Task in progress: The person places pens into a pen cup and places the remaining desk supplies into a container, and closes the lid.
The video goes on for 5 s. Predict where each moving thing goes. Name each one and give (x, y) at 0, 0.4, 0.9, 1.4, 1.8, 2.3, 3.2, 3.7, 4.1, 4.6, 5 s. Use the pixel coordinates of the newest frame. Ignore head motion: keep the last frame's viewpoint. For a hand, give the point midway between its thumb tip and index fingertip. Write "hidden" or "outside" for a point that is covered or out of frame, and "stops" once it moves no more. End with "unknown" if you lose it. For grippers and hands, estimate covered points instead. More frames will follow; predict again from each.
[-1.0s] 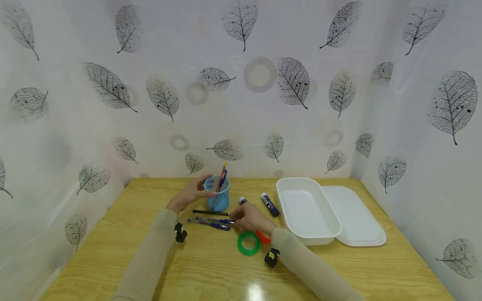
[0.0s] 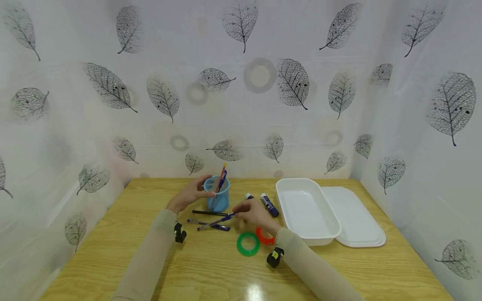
blue capped pen: (219, 222) (222, 221) (226, 214) (226, 207) (226, 204) (230, 196) (236, 183) (236, 177) (232, 176) (229, 180) (225, 186)

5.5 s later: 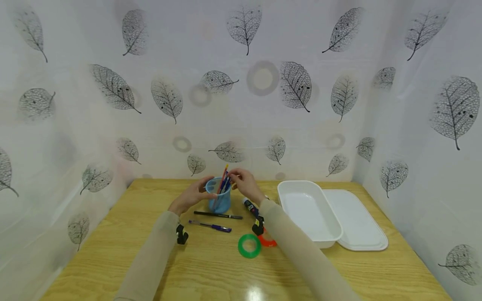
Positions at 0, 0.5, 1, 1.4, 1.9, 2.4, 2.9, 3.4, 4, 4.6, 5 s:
right hand: (228, 175) (228, 175) (228, 175) (228, 175) (229, 175) (229, 175) (230, 176) (231, 178) (229, 183) (227, 194) (227, 202)

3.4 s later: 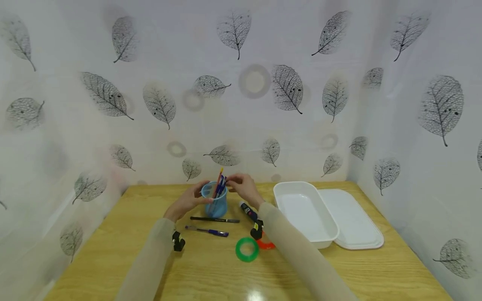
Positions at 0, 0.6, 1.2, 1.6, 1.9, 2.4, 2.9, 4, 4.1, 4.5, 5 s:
blue capped pen: (207, 231) (207, 231) (207, 231) (207, 231) (207, 231) (207, 231) (206, 230) (206, 236) (206, 236) (208, 232) (213, 223)
right hand: (226, 181) (224, 187) (223, 198) (222, 206) (221, 216) (221, 227) (219, 233) (225, 234) (226, 233) (225, 222) (225, 210)

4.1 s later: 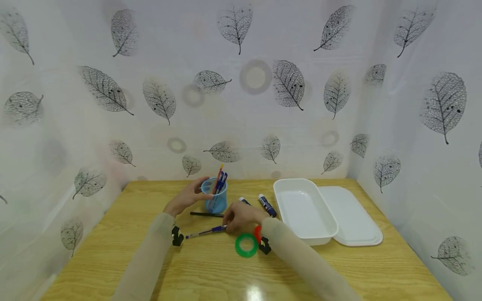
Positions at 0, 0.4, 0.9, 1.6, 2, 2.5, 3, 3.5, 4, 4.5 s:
blue capped pen: (206, 232) (208, 228) (213, 220) (224, 206) (229, 199) (232, 192) (235, 184) (234, 177) (229, 178) (225, 180)
right hand: (226, 229) (225, 219) (225, 207) (230, 190) (234, 182) (238, 175) (243, 167) (243, 161) (236, 162) (230, 165)

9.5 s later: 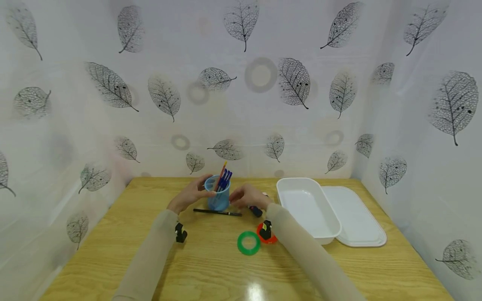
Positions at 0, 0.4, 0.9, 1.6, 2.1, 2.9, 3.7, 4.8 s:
black pen: (218, 212) (218, 212) (216, 216) (215, 223) (214, 225) (217, 217) (225, 208) (232, 196)
right hand: (230, 203) (232, 210) (233, 217) (234, 220) (232, 216) (233, 201) (235, 187) (242, 173)

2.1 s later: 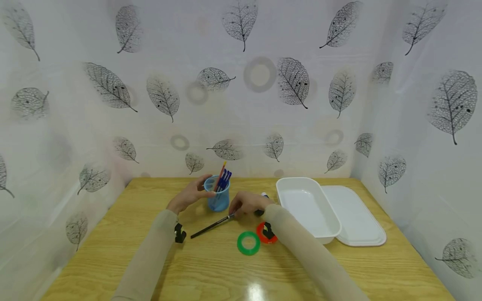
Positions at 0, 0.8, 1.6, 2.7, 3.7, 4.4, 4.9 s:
black pen: (214, 225) (217, 217) (225, 208) (231, 196) (237, 181) (236, 173) (231, 179)
right hand: (232, 216) (233, 201) (235, 187) (242, 173) (250, 159) (251, 156) (239, 158)

